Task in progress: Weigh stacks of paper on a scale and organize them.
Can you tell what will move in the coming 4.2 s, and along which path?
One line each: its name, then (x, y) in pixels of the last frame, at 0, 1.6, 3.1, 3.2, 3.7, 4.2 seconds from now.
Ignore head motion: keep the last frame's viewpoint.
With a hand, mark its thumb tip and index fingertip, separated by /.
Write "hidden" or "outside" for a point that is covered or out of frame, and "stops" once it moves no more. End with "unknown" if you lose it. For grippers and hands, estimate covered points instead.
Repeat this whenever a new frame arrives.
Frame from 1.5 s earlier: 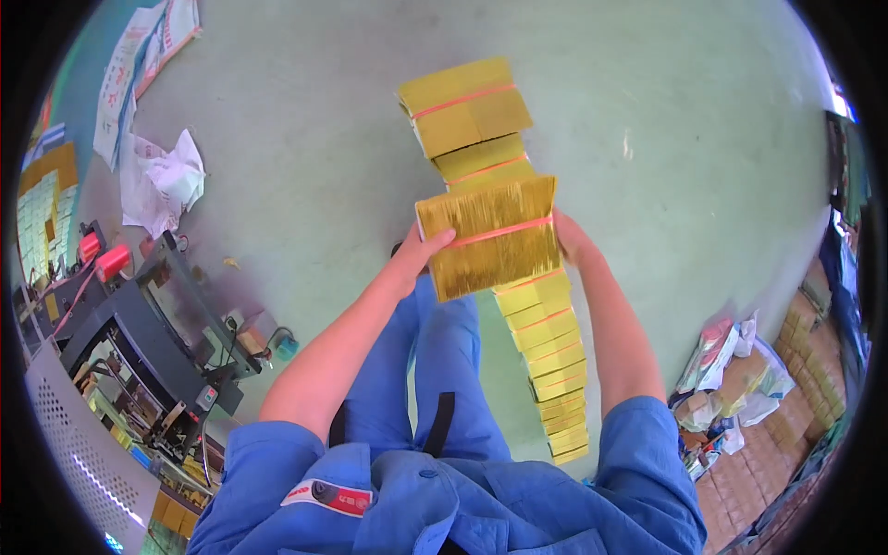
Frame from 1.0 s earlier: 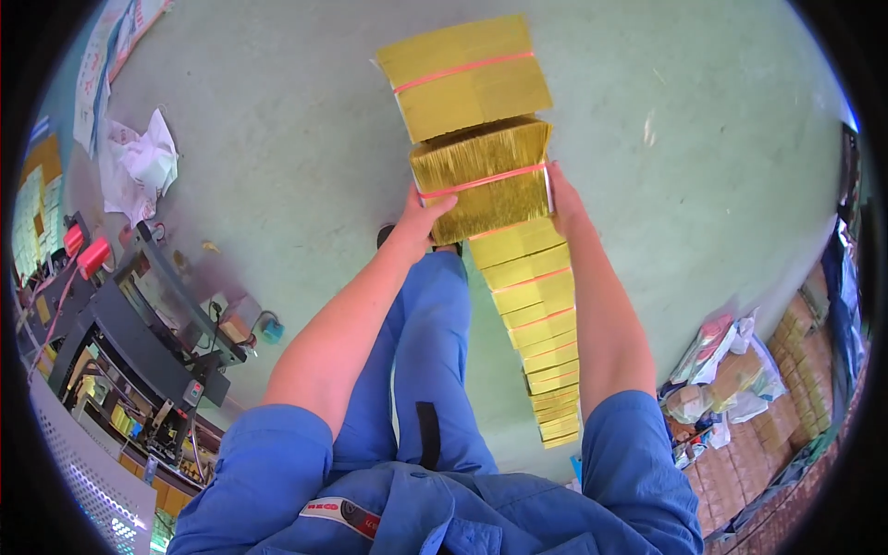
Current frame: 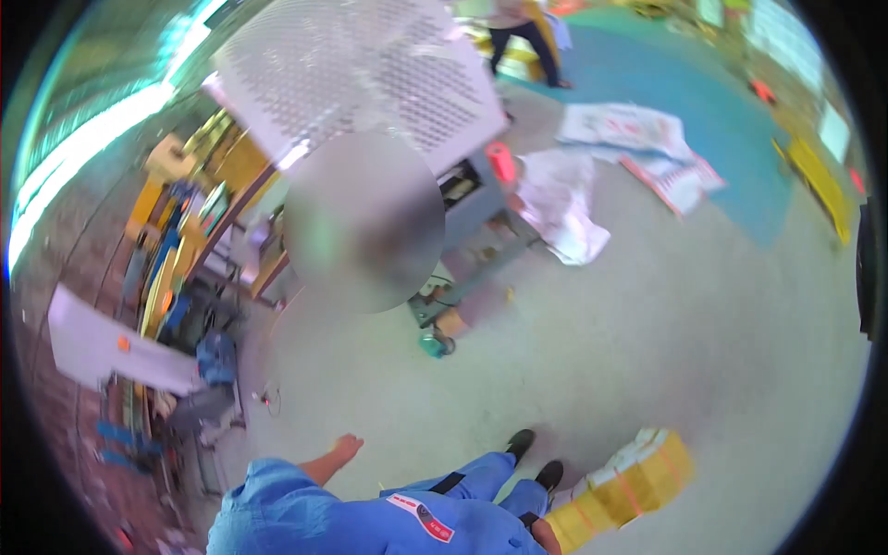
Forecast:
left hand: (379, 448)/(374, 450) (241, 406)/(245, 409) (181, 219)/(182, 218) (186, 218)/(185, 214) (192, 222)/(193, 223) (176, 223)/(176, 216)
right hand: (534, 514)/(534, 516) (305, 300)/(308, 302) (218, 250)/(220, 252) (218, 249)/(220, 251) (220, 249)/(222, 251) (209, 210)/(210, 207)

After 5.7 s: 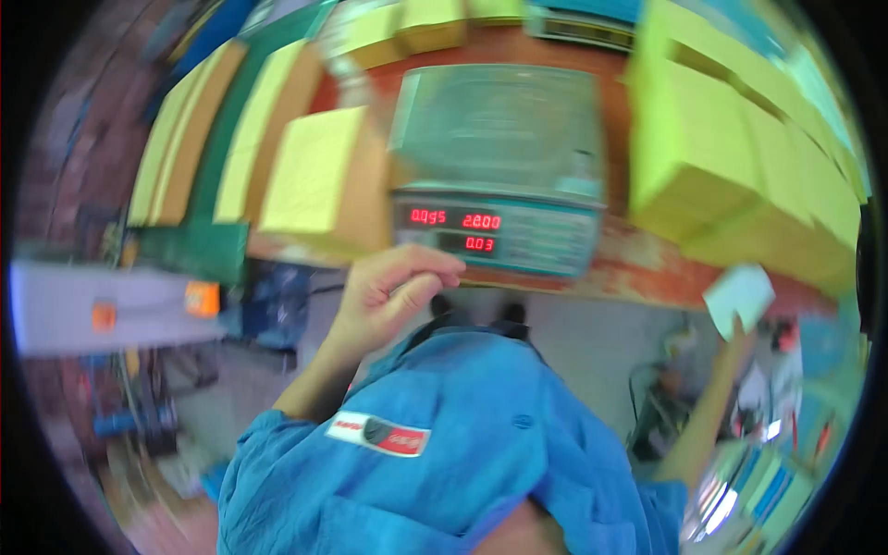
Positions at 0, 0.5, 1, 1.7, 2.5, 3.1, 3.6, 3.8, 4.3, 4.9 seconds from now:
tall stack of yellow paper: (326, 183) (326, 183) (314, 188) (346, 249) (400, 76) (458, 114) stops
left hand: (426, 281)/(443, 267) (251, 162)/(253, 142) (295, 147)/(315, 148) (299, 196)/(320, 173) (326, 48)/(361, 48) (364, 3)/(398, 11) (214, 199)/(229, 189) (198, 218)/(209, 209) (202, 230)/(206, 220) (232, 231)/(229, 206)
right hand: (735, 321)/(742, 313) (747, 317)/(744, 309) (720, 341)/(712, 334) (419, 286)/(399, 282) (496, 99)/(475, 112) (604, 230)/(591, 217) (629, 285)/(618, 271) (595, 291)/(582, 278) (418, 306)/(408, 295) (329, 268)/(326, 260)

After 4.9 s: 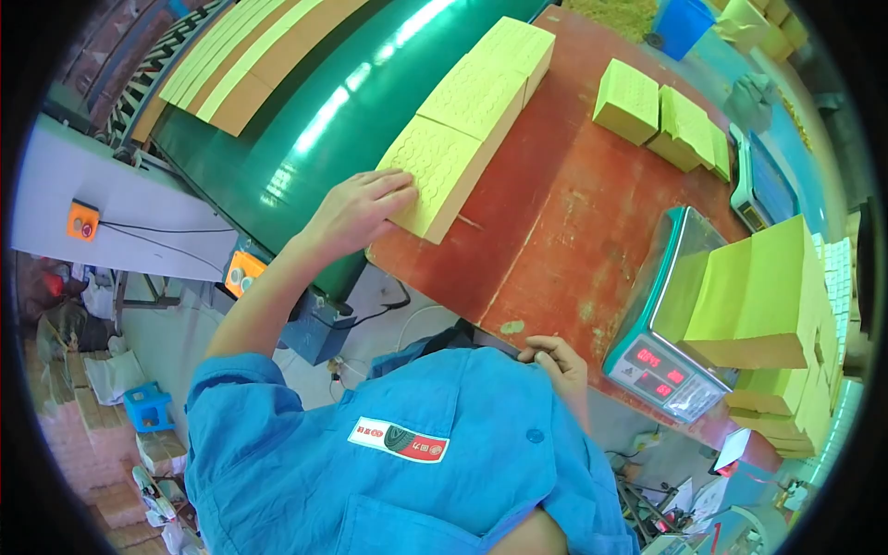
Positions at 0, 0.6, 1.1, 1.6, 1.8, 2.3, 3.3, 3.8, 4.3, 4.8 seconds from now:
tall stack of yellow paper: (749, 298) (749, 298) (749, 298) (749, 298) (749, 298) (749, 298) (749, 298) (746, 276) (758, 292) (766, 293)
small batch of yellow paper: (427, 169) (442, 166) (485, 264) (810, 281) (815, 261) (800, 269) (798, 268) (787, 251) (793, 256) hidden
left hand: (387, 221)/(411, 191) (397, 214)/(411, 189) (419, 258)/(431, 234) (808, 258)/(798, 248) (820, 244)/(810, 247) (801, 250)/(789, 254) (792, 241)/(778, 241) (805, 200)/(790, 209) (754, 176)/(734, 160) (787, 254)/(776, 225)
right hand: (538, 357)/(529, 342) (522, 295)/(504, 283) (503, 291)/(501, 257) (836, 331)/(836, 292) (841, 282)/(834, 263) (823, 293)/(820, 275) (818, 300)/(814, 282) (813, 270)/(805, 249) (819, 303)/(814, 281) (815, 307)/(813, 285)

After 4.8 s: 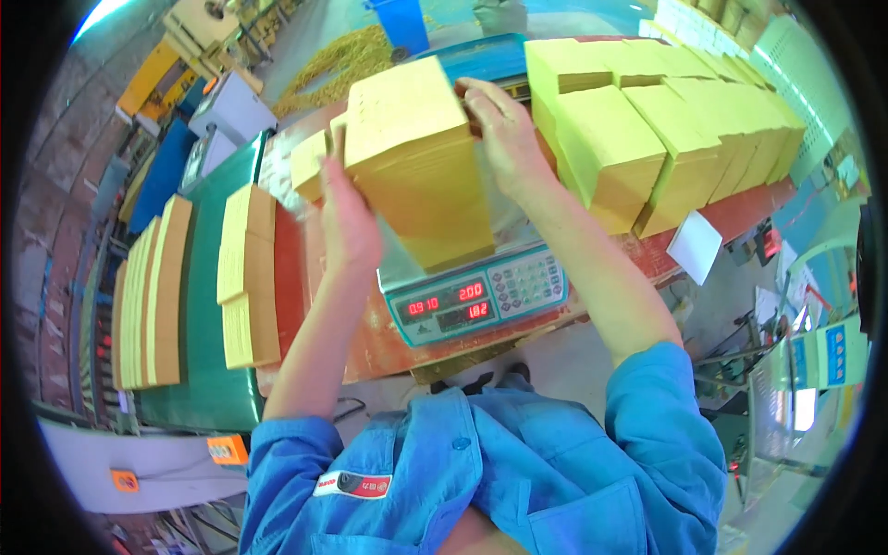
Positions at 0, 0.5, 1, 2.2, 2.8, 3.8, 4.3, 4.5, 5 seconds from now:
tall stack of yellow paper: (416, 166) (424, 156) (424, 156) (424, 156) (424, 156) (424, 156) (424, 156) (424, 156) (402, 182)
few thin yellow paper sheets: hidden hidden hidden (411, 96) (355, 275) (251, 332) hidden hidden hidden
left hand: (327, 158)/(353, 137) (237, 296)/(250, 286) (276, 329)/(296, 320) (394, 139)/(397, 131) (347, 359)/(346, 357) (234, 345)/(234, 345) (237, 277)/(228, 261) (262, 190)/(284, 179) (369, 112)/(381, 131)
right hand: (479, 94)/(466, 86) (548, 208)/(532, 195) (598, 300)/(588, 287) (546, 301)/(534, 294) (418, 301)/(383, 274) (258, 339)/(264, 345) (395, 371)/(392, 377) (493, 308)/(480, 307) (452, 152)/(434, 159)

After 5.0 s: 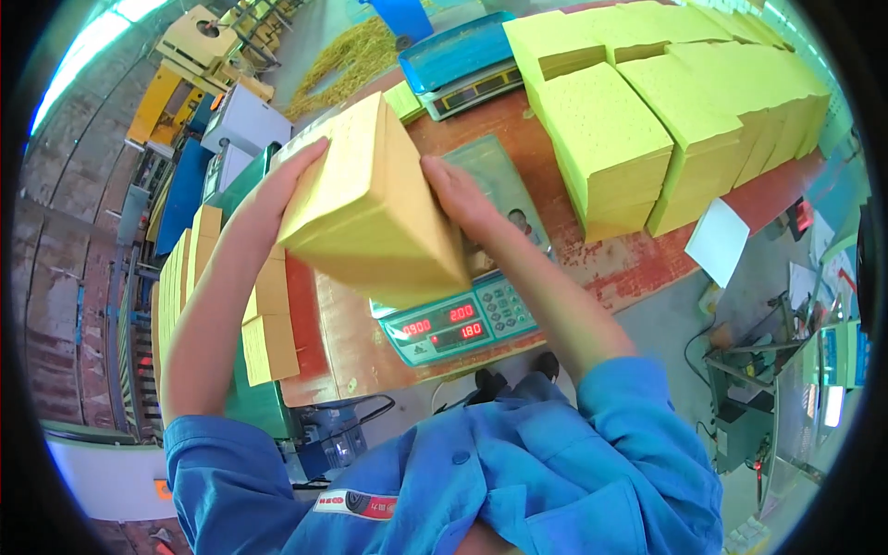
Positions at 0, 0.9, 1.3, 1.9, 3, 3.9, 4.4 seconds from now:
tall stack of yellow paper: (372, 205) (413, 291) (713, 449) (801, 441) (808, 439) stops
left hand: (323, 140)/(345, 153) (339, 269)/(373, 267) (734, 393)/(729, 381) (805, 399)/(812, 387) (812, 407)/(814, 397) (820, 412)/(820, 399) (820, 399)/(818, 395)
right hand: (426, 161)/(412, 168) (502, 366)/(478, 342) (709, 482)/(704, 461) (800, 474)/(798, 471) (796, 474)/(803, 466) stops

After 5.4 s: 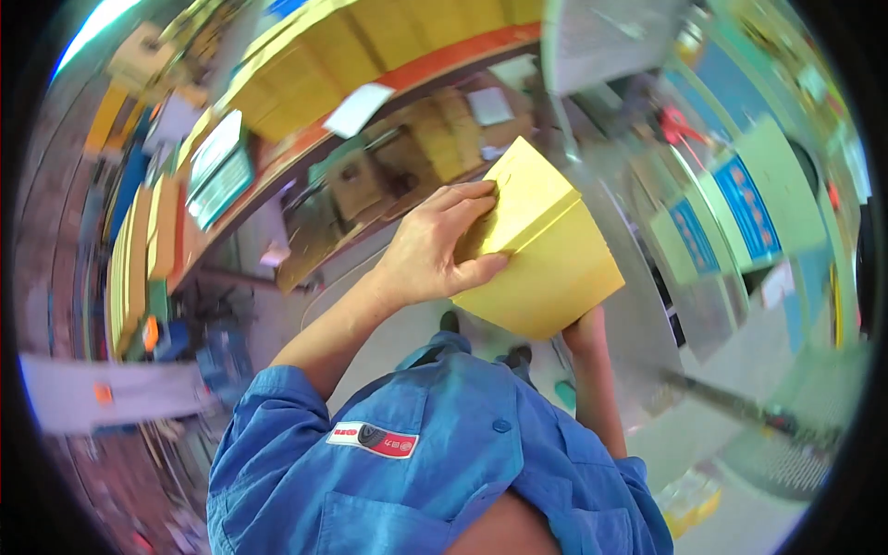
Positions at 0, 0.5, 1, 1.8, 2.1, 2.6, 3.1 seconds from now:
tall stack of yellow paper: (538, 243) (238, 270) (153, 182) (183, 152) (165, 140) stops
left hand: (500, 266)/(487, 202) (201, 311)/(182, 281) (119, 205)/(120, 201) (154, 148)/(160, 158) (154, 138)/(162, 138) (167, 159)/(162, 132) (165, 159)/(162, 135)
right hand: (582, 286)/(567, 275) (299, 273)/(294, 271) (194, 168)/(193, 178) (222, 141)/(223, 146) (212, 122)/(212, 118) (182, 127)/(175, 121) (187, 130)/(176, 125)

